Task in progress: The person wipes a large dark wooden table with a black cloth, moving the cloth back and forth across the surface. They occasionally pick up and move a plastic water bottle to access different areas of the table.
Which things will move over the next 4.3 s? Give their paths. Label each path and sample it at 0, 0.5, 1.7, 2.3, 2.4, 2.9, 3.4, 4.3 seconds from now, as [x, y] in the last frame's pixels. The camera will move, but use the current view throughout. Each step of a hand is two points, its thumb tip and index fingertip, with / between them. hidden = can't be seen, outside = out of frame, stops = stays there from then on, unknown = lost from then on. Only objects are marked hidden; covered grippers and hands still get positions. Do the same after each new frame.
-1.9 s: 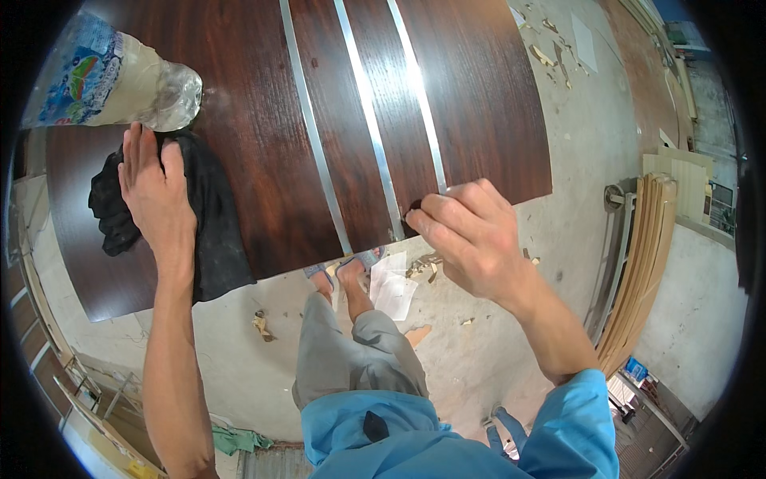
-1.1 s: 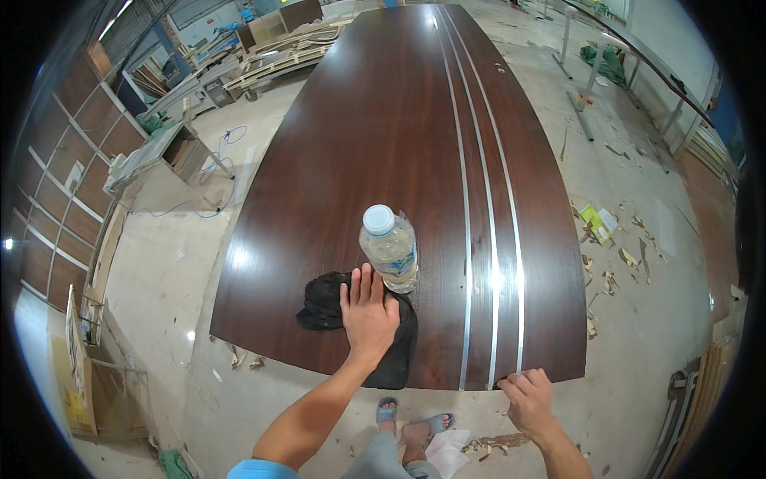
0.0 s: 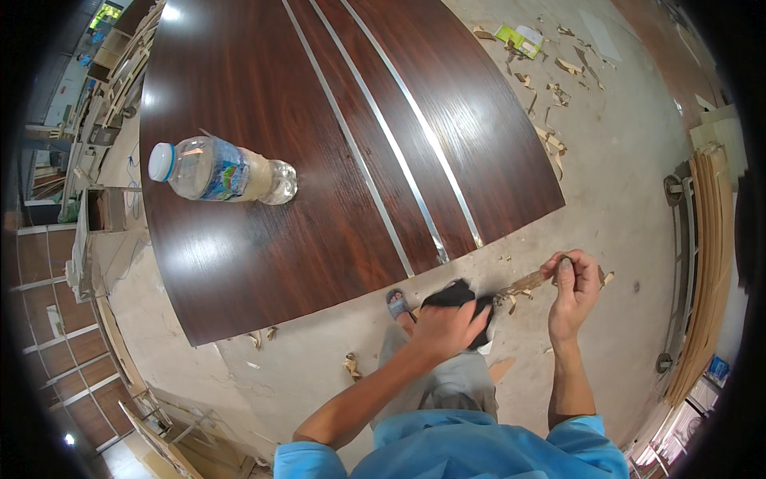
black cloth: [458, 309] [359, 287] [387, 255] [391, 243] [393, 245] [397, 235] [394, 250] [510, 207]
small dark scraper blade: [565, 262] [520, 267] [515, 266] [508, 266] [515, 272] [516, 304] [482, 304] hidden
left hand: [477, 320]/[470, 306] [445, 247]/[450, 210] [459, 229]/[440, 212] [459, 225]/[439, 213] [469, 236]/[451, 220] [468, 223]/[448, 211] [476, 231]/[453, 223] [248, 202]/[199, 169]
right hand: [561, 263]/[557, 259] [519, 265]/[515, 256] [502, 260]/[492, 255] [503, 257]/[489, 255] [509, 263]/[495, 260] [513, 296]/[500, 292] [494, 297]/[492, 281] [468, 227]/[468, 222]

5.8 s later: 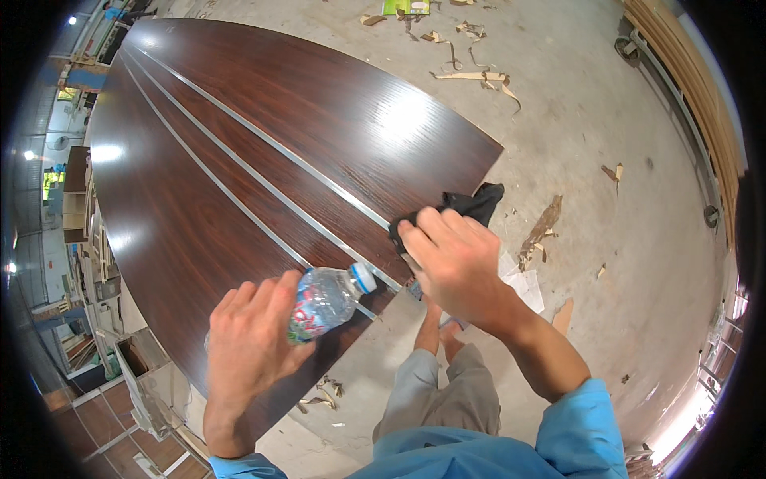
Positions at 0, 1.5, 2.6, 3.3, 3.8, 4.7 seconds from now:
black cloth: [455, 212] [438, 254] [427, 272] [488, 130] [489, 132] [457, 266]
clear plastic water bottle: [305, 309] [203, 335] stops
left hand: [307, 335]/[298, 276] [259, 318]/[218, 299] [258, 328]/[219, 308] [421, 257]/[406, 259] [405, 253]/[393, 259] [375, 239]/[368, 243]
right hand: [416, 253]/[409, 236] [451, 283]/[428, 256] [416, 302]/[389, 269] [443, 145]/[426, 117] [437, 156]/[423, 123] [479, 295]/[454, 273]

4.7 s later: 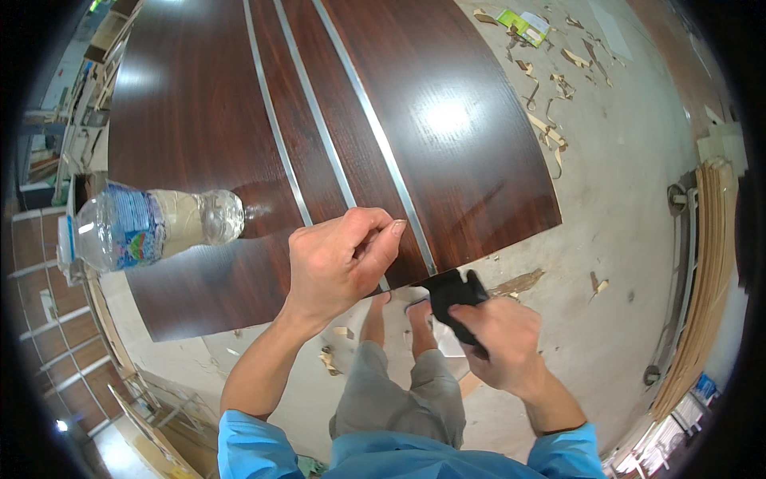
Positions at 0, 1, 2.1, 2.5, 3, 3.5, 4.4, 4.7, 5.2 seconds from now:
black cloth: [455, 302] [450, 292] [493, 278] [468, 280] [451, 247] [451, 293] [434, 305] [472, 279] [451, 138]
left hand: [395, 228]/[385, 228] [379, 214]/[374, 221] [374, 231]/[369, 232] [379, 229]/[372, 228] [379, 225]/[373, 227] [371, 223]/[365, 225] [350, 230]/[349, 232] [329, 206]/[320, 182] [329, 216]/[320, 192]
right hand: [457, 338]/[451, 309] [446, 304]/[442, 281] [476, 271]/[484, 257] [460, 283]/[462, 269] [449, 246]/[449, 231] [455, 322]/[453, 301] [434, 323]/[426, 313] [458, 291]/[458, 269] [344, 16]/[353, 5]

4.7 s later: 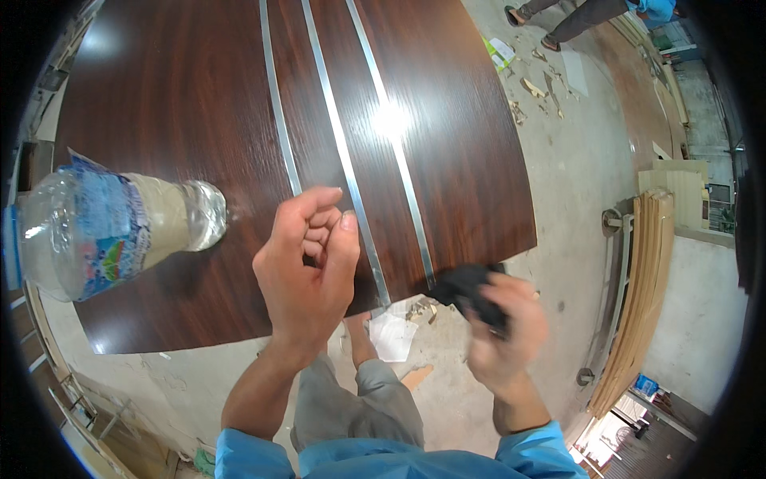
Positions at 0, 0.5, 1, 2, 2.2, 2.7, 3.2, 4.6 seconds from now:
black cloth: [470, 293] [455, 150] [438, 149] [354, 26] [439, 203] [396, 187] [389, 356] [73, 307]
left hand: [342, 218]/[332, 190] [335, 227]/[325, 200] [333, 212]/[301, 177] [334, 201]/[304, 165] [315, 228]/[294, 209] [341, 357]/[334, 346] [359, 357]/[389, 337] [85, 225]/[81, 205]
right hand: [451, 304]/[464, 285] [372, 16]/[384, 9] [353, 184]/[342, 159] [308, 57]/[310, 37] [368, 235]/[347, 201] [345, 130]/[345, 119] [391, 391]/[388, 372] [422, 385]/[429, 348]

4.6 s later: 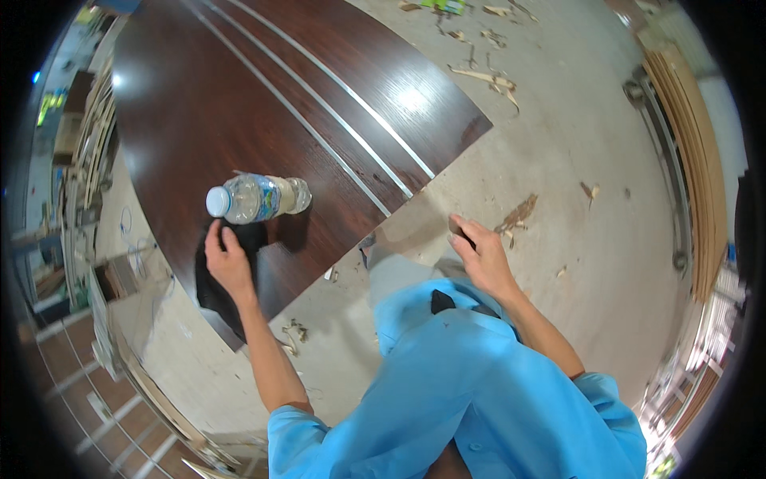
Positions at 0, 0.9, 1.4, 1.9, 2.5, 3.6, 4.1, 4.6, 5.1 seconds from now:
black cloth: [227, 269] [256, 259] stops
small dark scraper blade: [461, 234] [412, 220] [413, 217] [406, 221] [404, 220] [402, 221] [407, 222] [402, 220] [402, 217]
left hand: [221, 234]/[212, 227] [276, 242]/[270, 223] stops
right hand: [453, 237]/[453, 215] [392, 223]/[395, 224] [401, 221]/[404, 229] [404, 222]/[407, 238] [402, 222]/[405, 236] [399, 223]/[402, 242] [402, 222]/[398, 234] [405, 222]/[406, 220] [412, 218]/[413, 219]

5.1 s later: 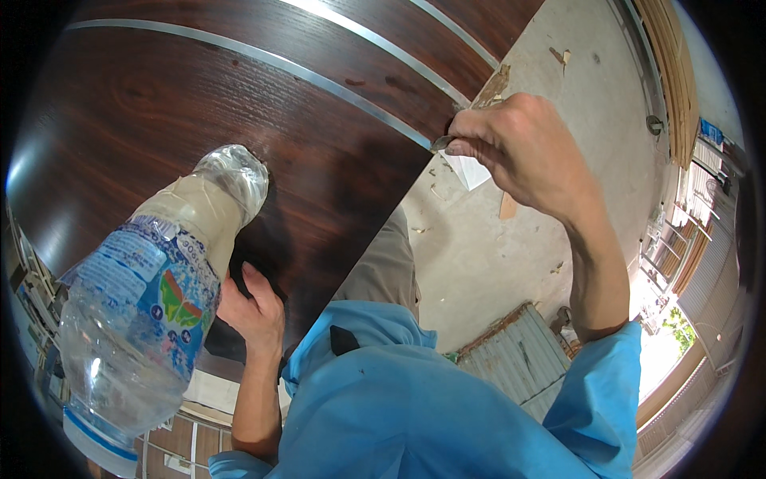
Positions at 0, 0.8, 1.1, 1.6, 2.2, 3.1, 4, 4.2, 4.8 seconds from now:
black cloth: [230, 329] [241, 300] [317, 238] [271, 275] [262, 276] [262, 273] [361, 172] [402, 181] [490, 134]
small dark scraper blade: [445, 144] [497, 123] [524, 180] [462, 147] [457, 130] [445, 138] [502, 147] [516, 150] [471, 186]
left hand: [245, 265]/[221, 241] [285, 279]/[273, 252] [411, 211]/[437, 171] [300, 279]/[306, 248] [291, 277]/[297, 249] [281, 280]/[293, 250] [405, 87]/[397, 70] [476, 164]/[483, 151] [455, 200]/[441, 166]
right hand: [466, 142]/[467, 143] [495, 133]/[487, 132] [524, 161]/[511, 149] [452, 155]/[462, 135] [451, 142]/[464, 135] [439, 145]/[457, 140] [500, 152]/[488, 150] [519, 153]/[504, 154] [430, 172]/[439, 161]

